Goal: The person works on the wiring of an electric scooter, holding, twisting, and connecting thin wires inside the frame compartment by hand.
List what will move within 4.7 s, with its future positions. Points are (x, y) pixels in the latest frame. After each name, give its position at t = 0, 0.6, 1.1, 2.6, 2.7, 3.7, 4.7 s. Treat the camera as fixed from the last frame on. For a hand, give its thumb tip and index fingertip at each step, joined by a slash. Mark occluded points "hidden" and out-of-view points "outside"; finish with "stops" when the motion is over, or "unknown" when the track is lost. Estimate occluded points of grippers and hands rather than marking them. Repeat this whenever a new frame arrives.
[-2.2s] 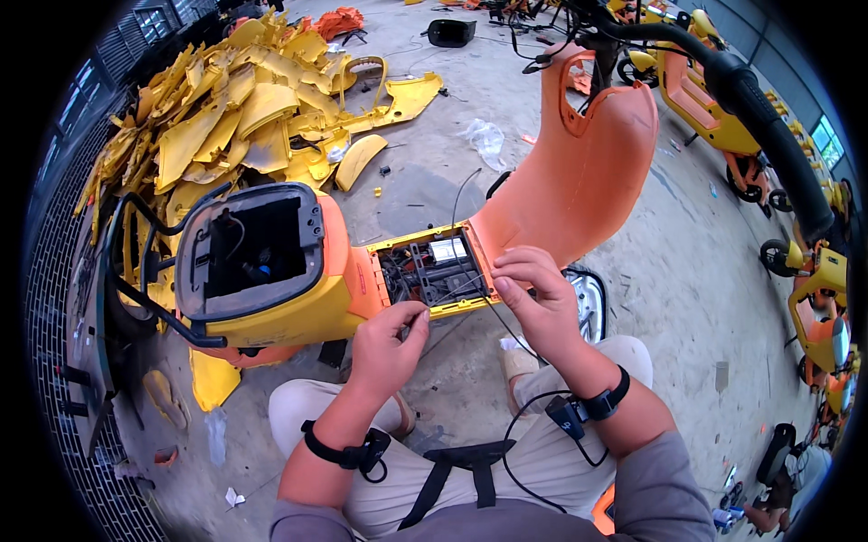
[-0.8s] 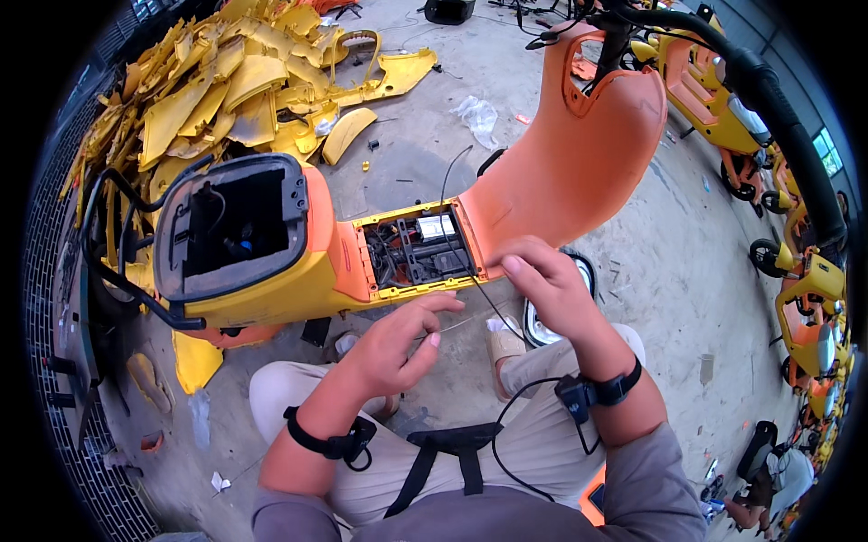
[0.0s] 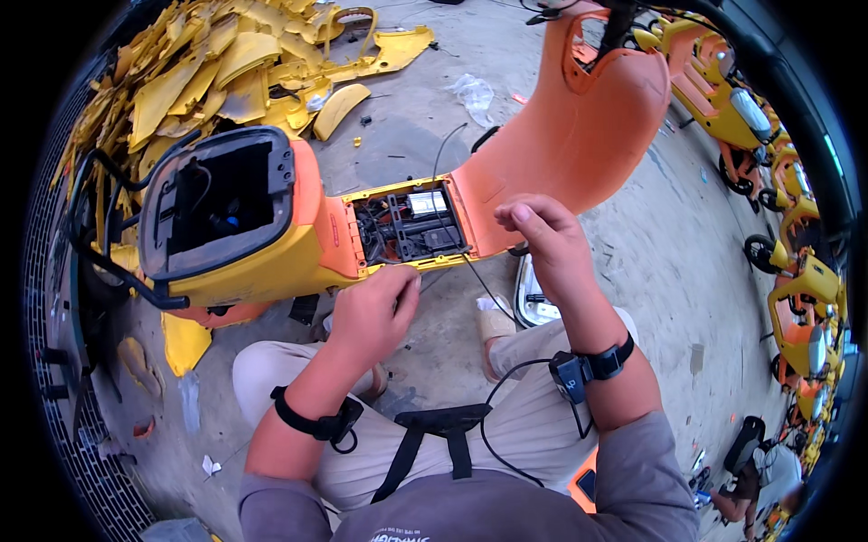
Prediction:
thin silver wire: (441, 274) (382, 208) (426, 237) (383, 213) (386, 216) (446, 253) (435, 251)
left hand: (417, 290)/(416, 281) (353, 243)/(364, 236) (394, 266)/(398, 261) (361, 245)/(372, 240) (363, 248)/(373, 244) (407, 277)/(409, 272) (404, 280)/(411, 275)
right hand: (521, 208)/(507, 211) (447, 274)/(439, 285) (428, 316)/(440, 318) (407, 306)/(412, 322) (405, 309)/(413, 325) (487, 223)/(477, 230) (422, 310)/(441, 316)

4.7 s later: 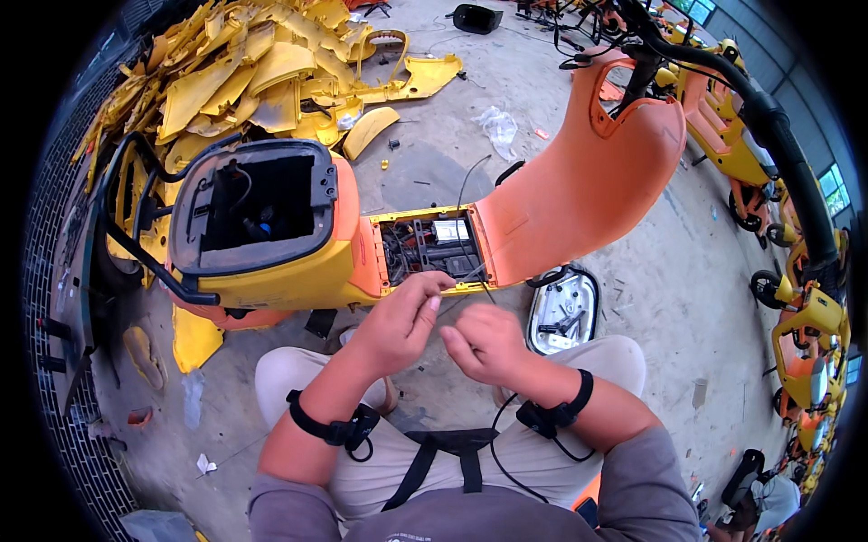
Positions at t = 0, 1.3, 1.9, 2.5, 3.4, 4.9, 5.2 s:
thin silver wire: (464, 276) (473, 289) (428, 243) (471, 298) (441, 257) (481, 306) (487, 310)
left hand: (434, 301)/(440, 297) (453, 324)/(455, 318) (404, 263)/(408, 265) (453, 331)/(457, 325) (421, 280)/(423, 278) (462, 331)/(479, 318) (448, 315)/(458, 303)
right hand: (447, 330)/(463, 337) (507, 260)/(488, 255) (452, 336)/(459, 345) (484, 286)/(485, 283) (548, 242)/(535, 238) (470, 285)/(458, 291) (482, 273)/(470, 275)

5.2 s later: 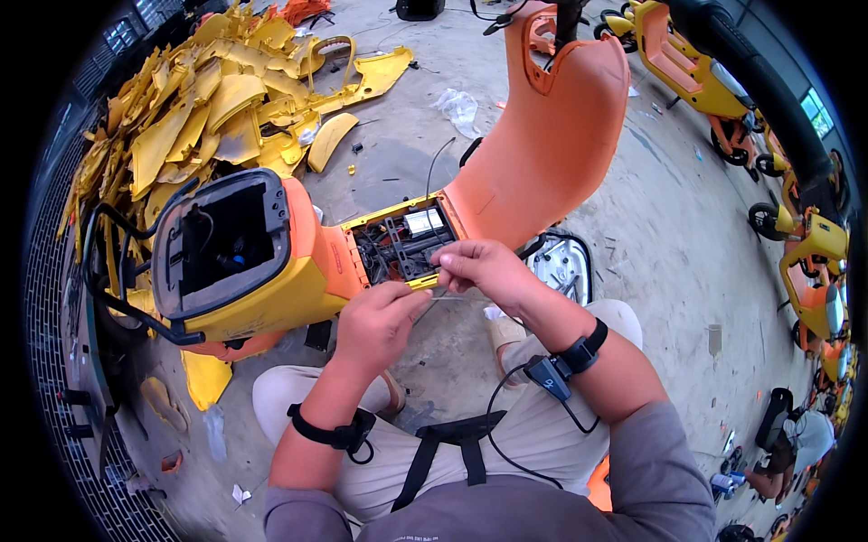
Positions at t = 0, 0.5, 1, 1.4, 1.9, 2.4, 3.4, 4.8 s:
thin silver wire: (454, 298) (433, 273) (327, 236) (388, 244) (439, 299) (456, 274) (338, 239) (448, 301)
left hand: (415, 310)/(421, 296) (401, 291)/(399, 288) (321, 260)/(326, 255) (358, 275)/(363, 269) (425, 337)/(432, 330) (424, 316)/(425, 307) (312, 260)/(320, 254) (444, 350)/(458, 342)
right hand: (443, 261)/(434, 265) (477, 218)/(468, 221) (444, 271)/(440, 281) (427, 318)/(440, 326) (431, 286)/(427, 285) (493, 220)/(479, 219) (446, 302)/(441, 312) (446, 278)/(434, 286)

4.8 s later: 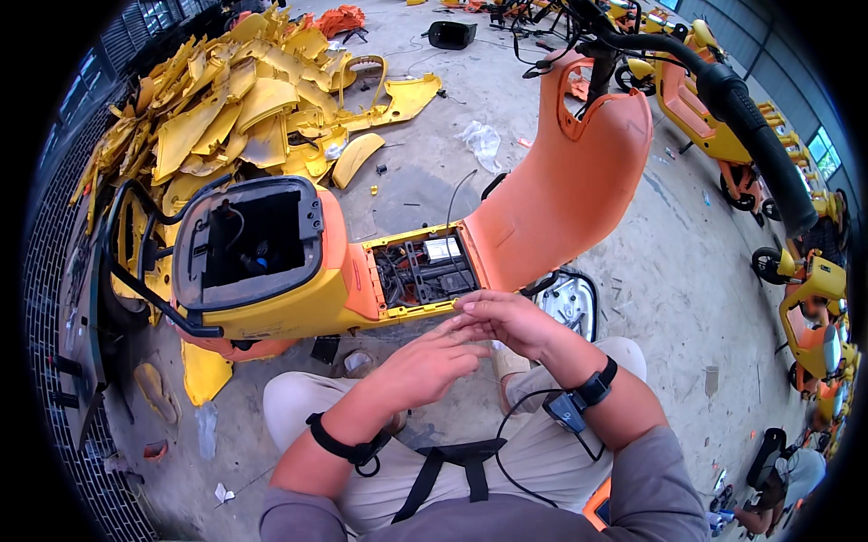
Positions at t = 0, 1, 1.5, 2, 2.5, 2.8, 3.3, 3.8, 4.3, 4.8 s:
thin silver wire: (468, 325) (472, 304) (381, 260) (420, 281) (460, 317) (478, 303) (399, 265) (418, 270) (454, 324) (465, 318)
left hand: (461, 372)/(475, 365) (458, 349)/(462, 342) (378, 275)/(382, 277) (403, 294)/(409, 294) (463, 350)/(465, 341) (469, 344)/(467, 338) (390, 278)/(396, 279) (399, 293)/(405, 294) (456, 355)/(464, 348) (466, 366)/(471, 358)
right hand: (469, 303)/(455, 311) (492, 271)/(481, 274) (514, 265)/(503, 267) (449, 324)/(460, 345) (458, 313)/(455, 316) (490, 273)/(478, 281) (529, 254)/(515, 259) (443, 347)/(447, 363) (454, 313)/(454, 310) (480, 287)/(473, 296)

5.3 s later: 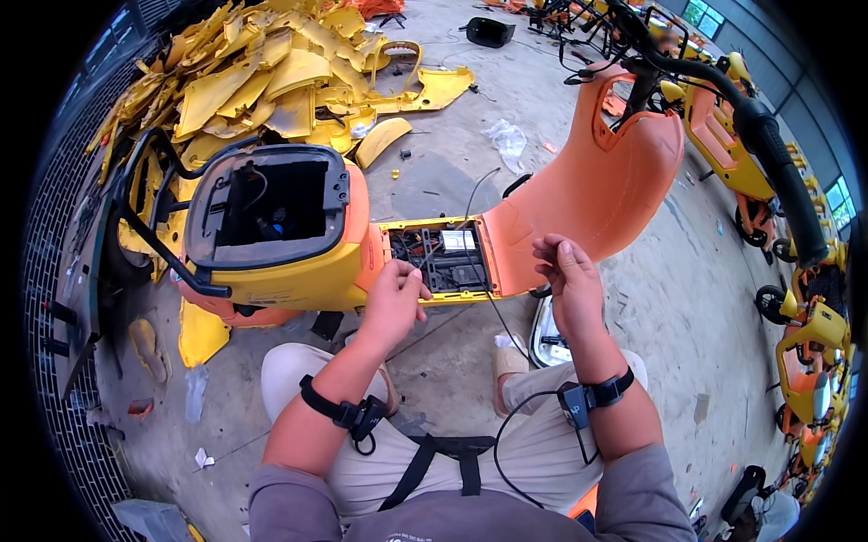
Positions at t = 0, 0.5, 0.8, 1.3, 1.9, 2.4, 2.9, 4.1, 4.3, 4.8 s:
thin silver wire: (427, 257) (417, 239) (445, 251) (474, 286) (437, 241) (389, 232) (486, 295) (446, 265) (432, 239) (438, 249)
left hand: (420, 274)/(420, 279) (404, 256)/(404, 256) (429, 271)/(429, 269) (446, 302)/(456, 289) (421, 259)/(425, 256) (369, 242)/(376, 239) (460, 321)/(463, 308) (430, 275)/(435, 276) (418, 262)/(426, 257) (419, 272)/(434, 261)
right hand: (568, 243)/(549, 236) (553, 251)/(533, 247) (590, 239)/(569, 229) (618, 234)/(598, 223) (591, 246)/(572, 238) (467, 334)/(460, 347) (501, 293)/(511, 279) (554, 253)/(533, 250) (534, 264)/(517, 268) (454, 339)/(453, 357)

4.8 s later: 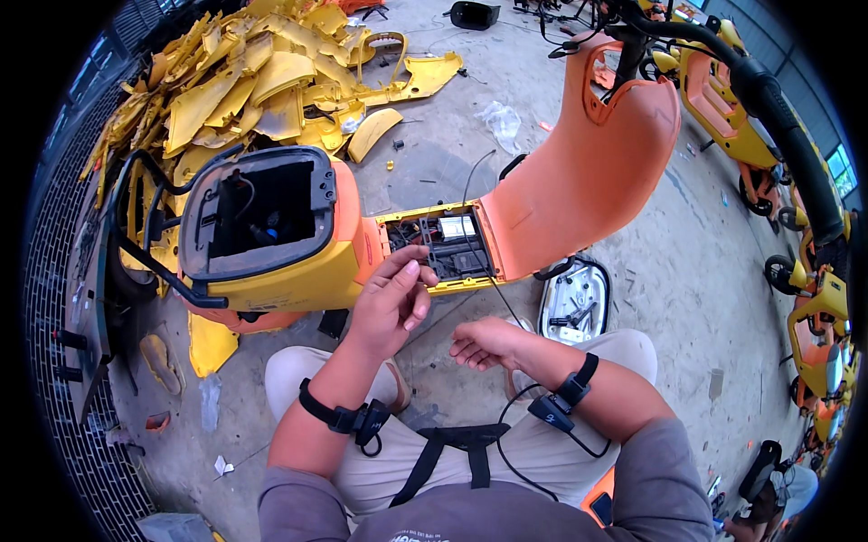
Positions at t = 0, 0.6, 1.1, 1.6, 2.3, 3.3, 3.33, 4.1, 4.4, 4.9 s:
thin silver wire: (427, 241) (499, 256) (507, 259) (521, 244) (584, 200) (466, 260) (465, 264) (470, 290) (474, 290) (427, 273)
left hand: (409, 267)/(425, 253) (463, 307)/(478, 293) (462, 291)/(466, 266) (466, 308)/(465, 280) (318, 238)/(359, 248) (428, 273)/(440, 269) (424, 271)/(436, 267) (453, 304)/(452, 299) (467, 316)/(467, 308) (407, 288)/(405, 289)
right hand: (456, 330)/(456, 349) (484, 270)/(475, 267) (492, 260)/(481, 271) (551, 218)/(536, 225) (637, 205)/(625, 205) (503, 248)/(501, 269) (502, 254)/(506, 278) (505, 263)/(500, 285) (484, 272)/(478, 264) (598, 207)/(591, 195)

